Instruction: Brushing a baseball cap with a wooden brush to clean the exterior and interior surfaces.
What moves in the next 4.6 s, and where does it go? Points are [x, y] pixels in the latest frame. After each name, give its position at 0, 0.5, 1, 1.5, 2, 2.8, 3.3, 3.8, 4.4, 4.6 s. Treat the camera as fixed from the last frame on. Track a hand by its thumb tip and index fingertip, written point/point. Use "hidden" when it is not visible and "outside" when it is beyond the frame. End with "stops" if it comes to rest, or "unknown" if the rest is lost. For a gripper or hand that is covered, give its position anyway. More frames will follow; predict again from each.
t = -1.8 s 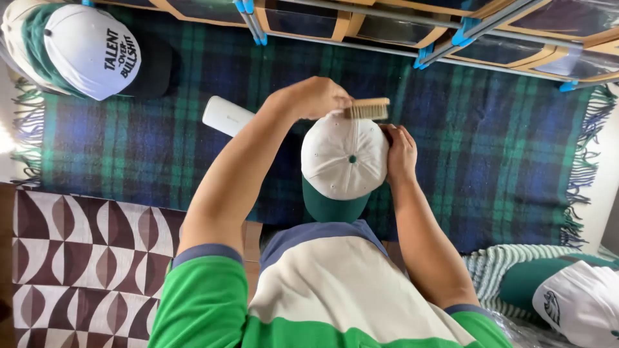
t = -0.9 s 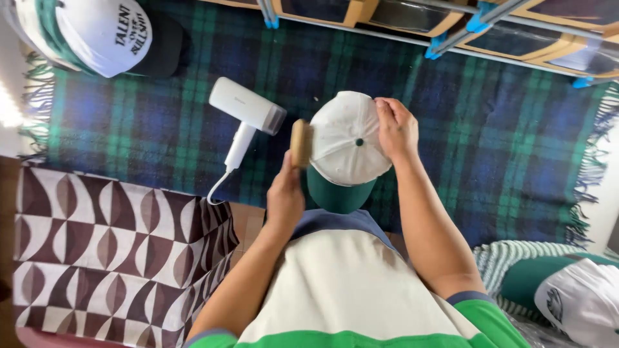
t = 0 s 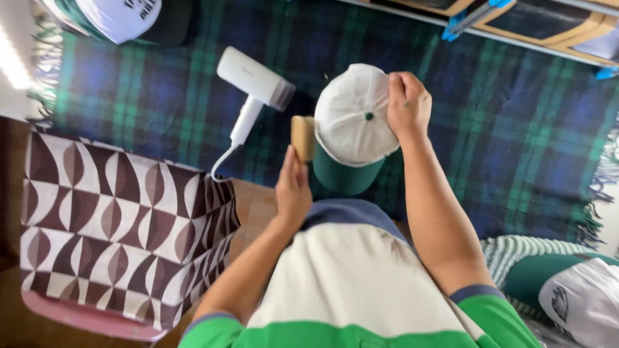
wooden brush: [302, 140] [329, 156] [318, 155] [290, 118] [299, 126] [316, 88] [300, 114] [330, 103] [373, 64] [378, 39]
left hand: [302, 167]/[289, 146] [322, 173]/[311, 149] [312, 154]/[302, 145] [284, 117]/[273, 108] [293, 143]/[290, 158] [304, 100]/[304, 87] [296, 138]/[288, 119] [313, 136]/[317, 115] [363, 60]/[363, 62] [359, 43]/[369, 33]
right hand: [394, 75]/[390, 79] [393, 76]/[388, 80] [394, 78]/[390, 81] [394, 78]/[390, 80] [392, 76]/[389, 79] [398, 75]/[390, 81] [398, 76]/[391, 81] [396, 76]/[390, 83] [408, 88]/[397, 87] [407, 92]/[396, 91]

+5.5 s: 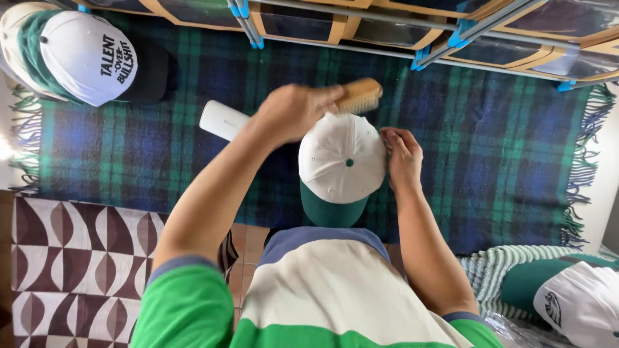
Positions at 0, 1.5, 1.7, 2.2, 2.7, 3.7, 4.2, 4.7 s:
wooden brush: [355, 97] [352, 92] [296, 115] [337, 143] [288, 175] [279, 165] [289, 162] [316, 110]
left hand: [330, 108]/[342, 89] [338, 94]/[327, 101] [282, 124]/[284, 123] [314, 174]/[319, 148] [285, 193]/[279, 179] [274, 192]/[267, 173] [283, 184]/[279, 168] [293, 122]/[300, 109]
right hand: [388, 133]/[383, 130] [376, 131]/[375, 130] [369, 125]/[367, 123] [366, 127]/[357, 120] [352, 123]/[351, 112] [361, 120]/[357, 117] [371, 119]/[359, 116] [373, 126]/[365, 126]

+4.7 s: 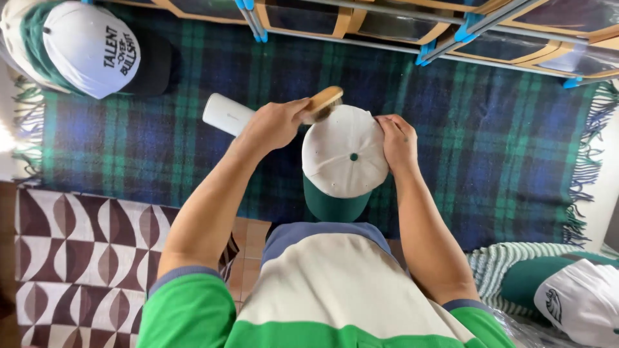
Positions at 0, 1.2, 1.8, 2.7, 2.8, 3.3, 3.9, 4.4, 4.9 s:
wooden brush: [322, 103] [364, 101] [409, 158] [364, 185] [336, 207] [327, 210] [331, 222] [348, 205] [402, 162]
left hand: [299, 115]/[306, 102] [334, 182]/[308, 146] [308, 190]/[311, 190] [310, 189]/[313, 191] [311, 188]/[313, 189] [307, 193]/[311, 194] stops
right hand: [379, 120]/[371, 120] [382, 111]/[379, 102] [413, 184]/[422, 165] [367, 207]/[386, 192] [350, 225]/[357, 210] [342, 224]/[347, 213] [345, 231]/[362, 236] [361, 211]/[371, 202] [404, 185]/[413, 193]

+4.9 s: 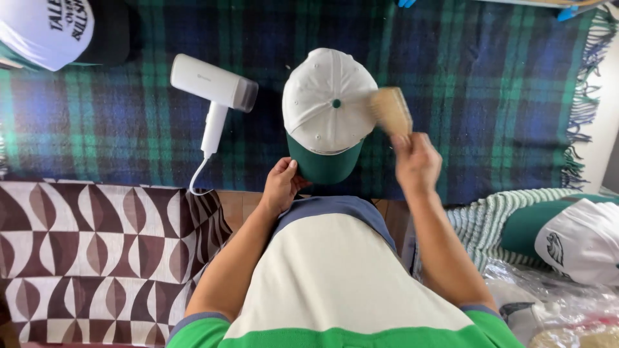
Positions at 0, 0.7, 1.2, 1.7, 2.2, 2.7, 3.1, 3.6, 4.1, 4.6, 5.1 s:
wooden brush: [392, 113] [325, 177] [368, 135] [365, 147] [345, 144] [404, 123] [327, 130] [319, 169] [305, 163] [324, 134] [300, 140]
left hand: [294, 162]/[298, 161] [294, 162]/[298, 163] [293, 162]/[297, 163] [296, 164]/[300, 163] [296, 165]/[301, 164] [302, 168]/[304, 168] [320, 159]/[320, 160] [297, 182]/[297, 178] [280, 152]/[294, 152] [291, 155]/[305, 151] [285, 164]/[279, 167]
right hand: [395, 138]/[406, 145] [344, 189]/[355, 181] [377, 152]/[382, 150] [374, 159]/[386, 163] [359, 158]/[368, 165] [395, 154]/[394, 163] [345, 166]/[346, 162] [322, 78]/[315, 63] [330, 74]/[325, 59] [330, 73]/[324, 57] [335, 65]/[330, 53]

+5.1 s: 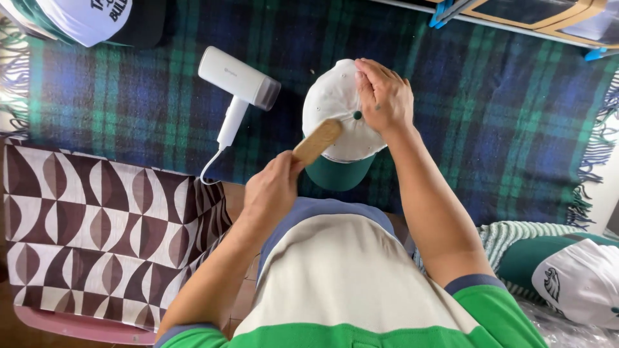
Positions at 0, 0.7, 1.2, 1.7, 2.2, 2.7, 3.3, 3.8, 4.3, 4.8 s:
wooden brush: [317, 143] [351, 150] [291, 147] [297, 122] [296, 107] [307, 74] [350, 21] [348, 93] [401, 124] [410, 152]
left hand: [299, 164]/[293, 166] [331, 170]/[322, 169] [286, 165]/[285, 166] [289, 145]/[293, 141] [288, 126]/[290, 124] [291, 78]/[283, 88] [339, 62]/[333, 65] [307, 148]/[303, 139] [303, 152]/[308, 156] [305, 150]/[309, 155]
right hand: [361, 74]/[357, 61] [365, 75]/[360, 62] [364, 72]/[359, 64] [362, 73]/[358, 65] [366, 56]/[364, 69] [380, 69]/[369, 67] [354, 106]/[381, 62] [369, 108]/[386, 117] [411, 131]/[405, 140] [415, 180]/[405, 181]

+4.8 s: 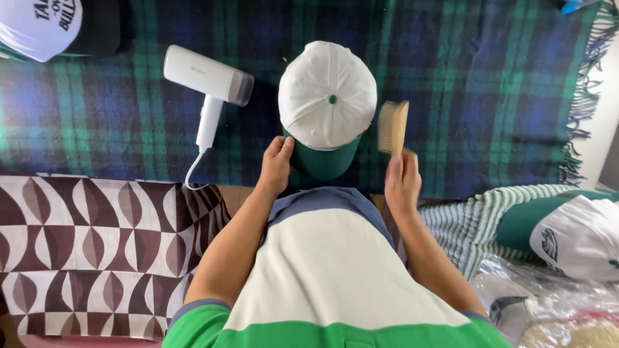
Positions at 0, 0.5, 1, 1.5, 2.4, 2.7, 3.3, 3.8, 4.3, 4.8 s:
wooden brush: [394, 129] [288, 186] [368, 160] [397, 137] [391, 144] [350, 151] [391, 135] [393, 121] [384, 108] [387, 94]
left hand: [289, 141]/[293, 146] [257, 146]/[293, 152] [284, 152]/[290, 153] [289, 151]/[292, 154] [287, 151]/[292, 153] [287, 150]/[292, 153] [289, 150]/[293, 153] [289, 151]/[293, 153] [291, 149]/[296, 152] [287, 153]/[293, 155]
right hand: [402, 157]/[393, 159] [311, 195]/[308, 185] [380, 177]/[388, 170] [408, 156]/[416, 144] [411, 155]/[416, 150] [371, 154]/[377, 151] [406, 150]/[412, 142] [399, 143]/[407, 145] [386, 139]/[370, 147] [398, 121]/[382, 134]

